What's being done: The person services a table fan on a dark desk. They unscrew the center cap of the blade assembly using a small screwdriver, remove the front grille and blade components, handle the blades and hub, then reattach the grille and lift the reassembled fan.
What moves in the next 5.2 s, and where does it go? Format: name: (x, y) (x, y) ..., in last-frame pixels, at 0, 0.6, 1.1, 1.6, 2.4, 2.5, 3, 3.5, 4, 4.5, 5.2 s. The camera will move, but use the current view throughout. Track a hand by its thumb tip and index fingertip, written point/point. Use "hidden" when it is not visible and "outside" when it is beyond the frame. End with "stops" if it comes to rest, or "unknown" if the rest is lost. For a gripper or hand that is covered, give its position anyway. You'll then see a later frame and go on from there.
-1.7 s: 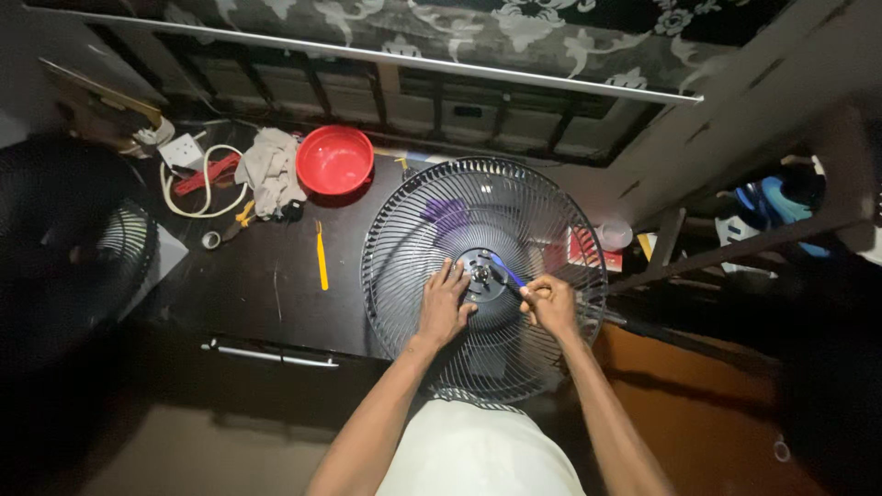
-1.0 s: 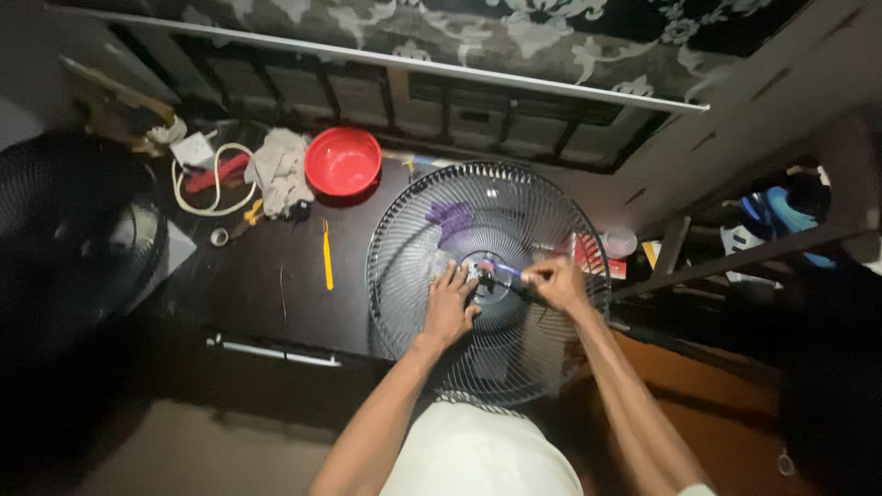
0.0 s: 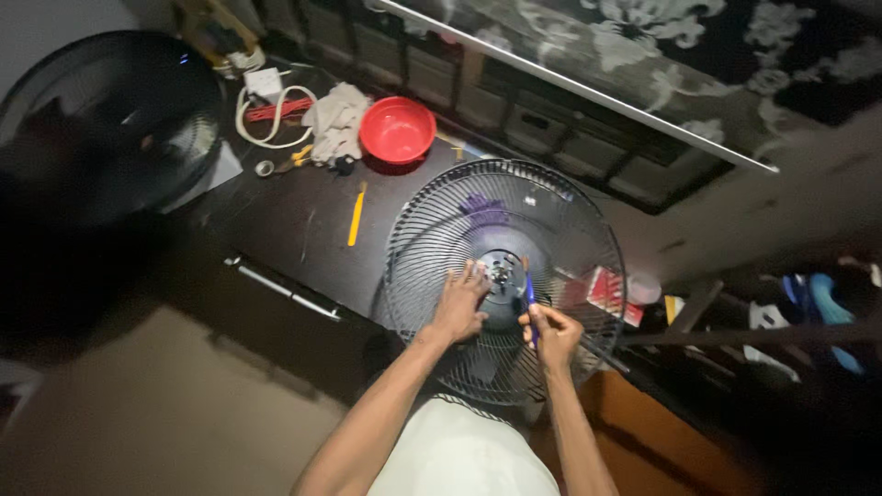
blue toothbrush: (531, 298) (444, 258) (357, 249) (368, 237) (367, 229) stops
gray three-blade fan propeller: (138, 131) (138, 131) (138, 131) (138, 131) (113, 127) (112, 126) (133, 97) (335, 117) (471, 224) (556, 306) (545, 298)
left hand: (486, 317)/(490, 285) (437, 249)/(442, 256) (353, 239)/(355, 234) (273, 226)/(280, 224) (170, 181)/(104, 166) (167, 179)/(111, 164) (203, 164)/(145, 151) (322, 209)/(306, 167) (398, 288)/(415, 244) (472, 348)/(491, 306) (474, 345)/(489, 303)
right hand: (531, 307)/(527, 306) (436, 268)/(432, 270) (345, 264)/(348, 279) (347, 261)/(354, 255) (316, 218)/(311, 221) (315, 215)/(312, 217) (313, 198)/(310, 198) (394, 198)/(406, 190) (478, 280)/(521, 239) (562, 332)/(582, 307) (558, 320)/(571, 296)

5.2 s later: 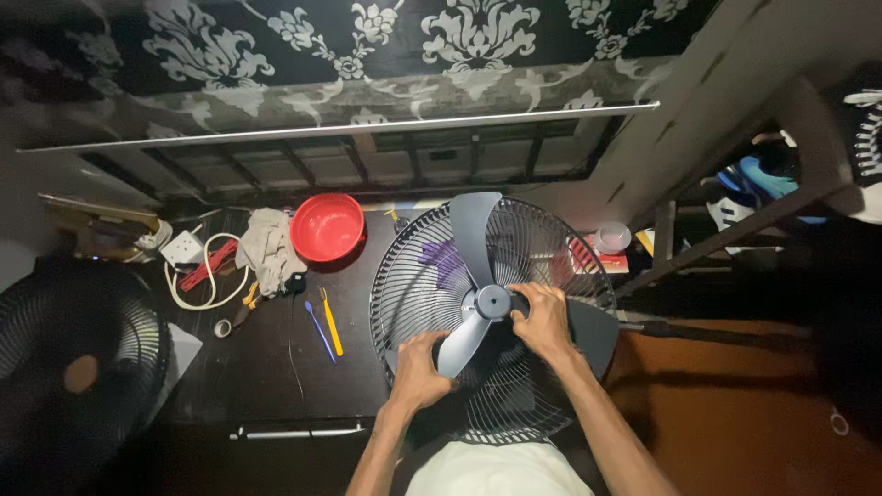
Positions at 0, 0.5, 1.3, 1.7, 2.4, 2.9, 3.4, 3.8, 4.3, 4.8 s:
small round blade cap: hidden hidden hidden hidden hidden hidden (100, 363) (99, 356) (323, 381) (455, 413)
left hand: (453, 380)/(447, 335) (461, 364)/(452, 309) (462, 341)/(452, 306) (443, 336)/(433, 311) (319, 340)/(329, 345) (170, 365)/(167, 361) (103, 357)/(81, 351) (109, 350)/(91, 345) (311, 393)/(304, 375) (455, 430)/(461, 404)
right hand: (513, 314)/(511, 288) (518, 323)/(522, 293) (503, 328)/(516, 305) (508, 313)/(516, 291) (374, 322)/(377, 303) (218, 354)/(224, 337) (196, 343)/(210, 324) (240, 352)/(254, 335) (341, 380)/(353, 359) (470, 407)/(476, 391)

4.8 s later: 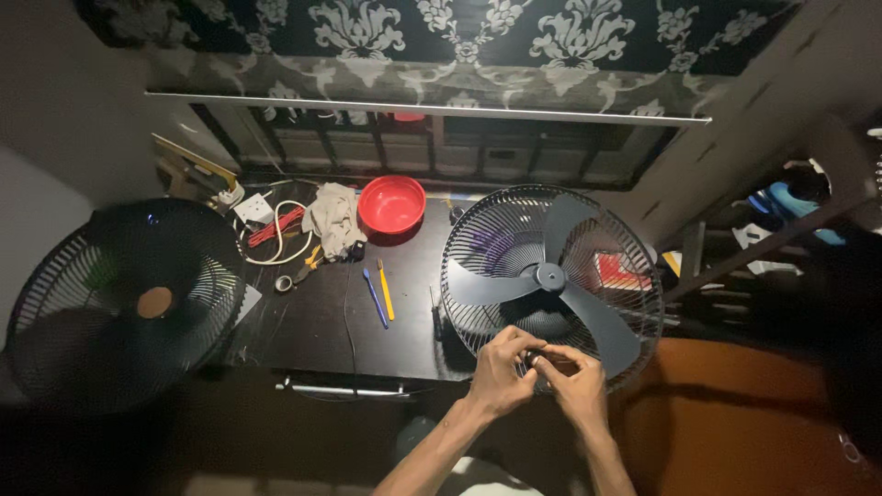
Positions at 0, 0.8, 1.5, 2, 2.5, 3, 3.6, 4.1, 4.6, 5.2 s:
gray three-blade fan propeller: (550, 277) (557, 293) (550, 294) (541, 293) (540, 294) (551, 285) (545, 291) stops
small round blade cap: (528, 358) (564, 313) hidden hidden hidden hidden (558, 303) (569, 281) stops
left hand: (534, 366)/(541, 343) (526, 318)/(526, 287) (522, 281)/(524, 265) (524, 286)/(524, 273) (530, 287)/(532, 278) (517, 277)/(520, 269) (509, 280)/(511, 271) (509, 279)/(510, 270) (511, 280)/(513, 272) (504, 278)/(506, 270)
right hand: (537, 358)/(541, 348) (561, 320)/(574, 304) (581, 321)/(589, 295) (581, 318)/(585, 289) (571, 321)/(581, 282) (523, 341)/(514, 329) (560, 309)/(558, 294) (566, 288)/(571, 272) (568, 291)/(571, 273) (569, 285)/(573, 260)

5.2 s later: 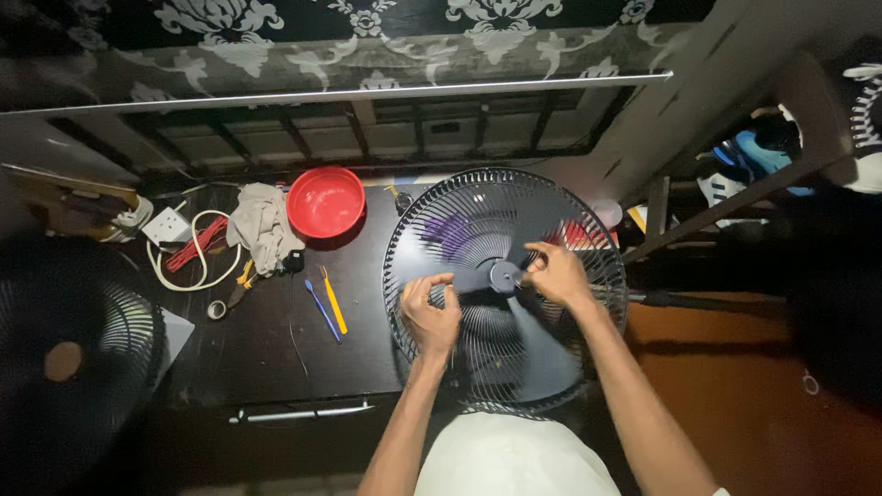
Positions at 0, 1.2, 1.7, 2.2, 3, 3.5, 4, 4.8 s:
small round blade cap: (525, 277) hidden hidden hidden (516, 278) (504, 277) stops
left hand: (448, 287)/(449, 278) (457, 291)/(460, 284) (457, 291)/(459, 283) (464, 290)/(467, 282) (450, 282)/(452, 276) (438, 282)/(439, 277) stops
right hand: (527, 276)/(530, 245) (546, 299)/(548, 242) (549, 299)/(541, 239) (544, 348)/(530, 328) (518, 284)/(518, 261) (508, 282)/(506, 257) stops

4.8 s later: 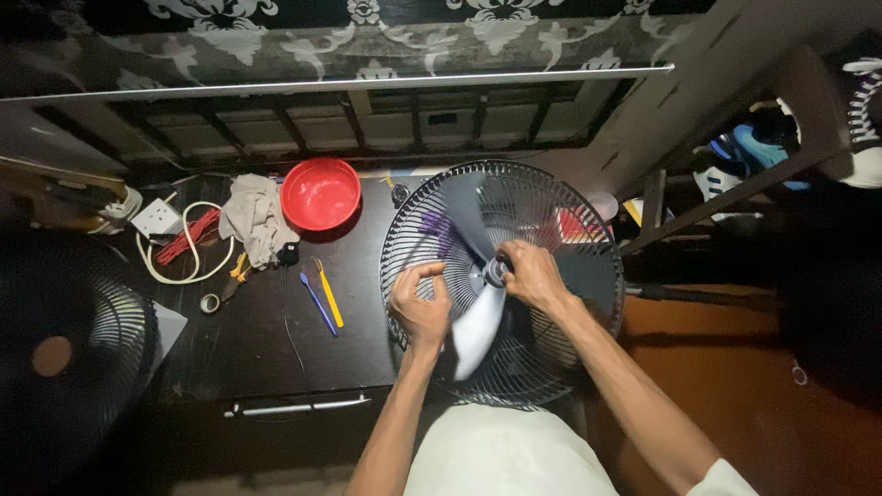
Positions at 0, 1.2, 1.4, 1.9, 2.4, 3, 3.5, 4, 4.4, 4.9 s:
left hand: (437, 273)/(438, 267) (508, 283)/(495, 231) (495, 291)/(491, 252) (509, 279)/(507, 260) (511, 279)/(506, 262) (510, 279)/(503, 260) (509, 279)/(505, 260) (503, 298)/(487, 265) (479, 280)/(466, 261) (493, 297)/(475, 250)
right hand: (505, 275)/(499, 247) (505, 279)/(497, 252) (512, 283)/(502, 254) (529, 289)/(535, 270) (527, 290)/(534, 264) (521, 287)/(523, 268) (519, 298)/(524, 267) (507, 290)/(498, 265) (494, 268)/(513, 268) (492, 272)/(507, 264)

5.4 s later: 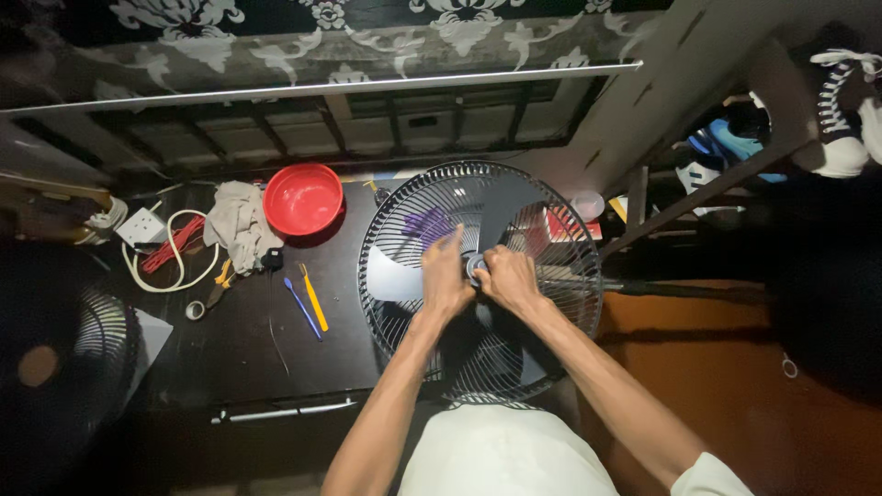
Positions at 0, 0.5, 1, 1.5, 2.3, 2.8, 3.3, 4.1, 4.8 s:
left hand: (472, 278)/(458, 225) (474, 290)/(458, 275) (475, 297)/(481, 292) (474, 286)/(456, 247) (457, 267)/(449, 256) (440, 276)/(423, 251) (496, 322)/(458, 274) (479, 306)/(463, 281) (455, 281)/(447, 273)

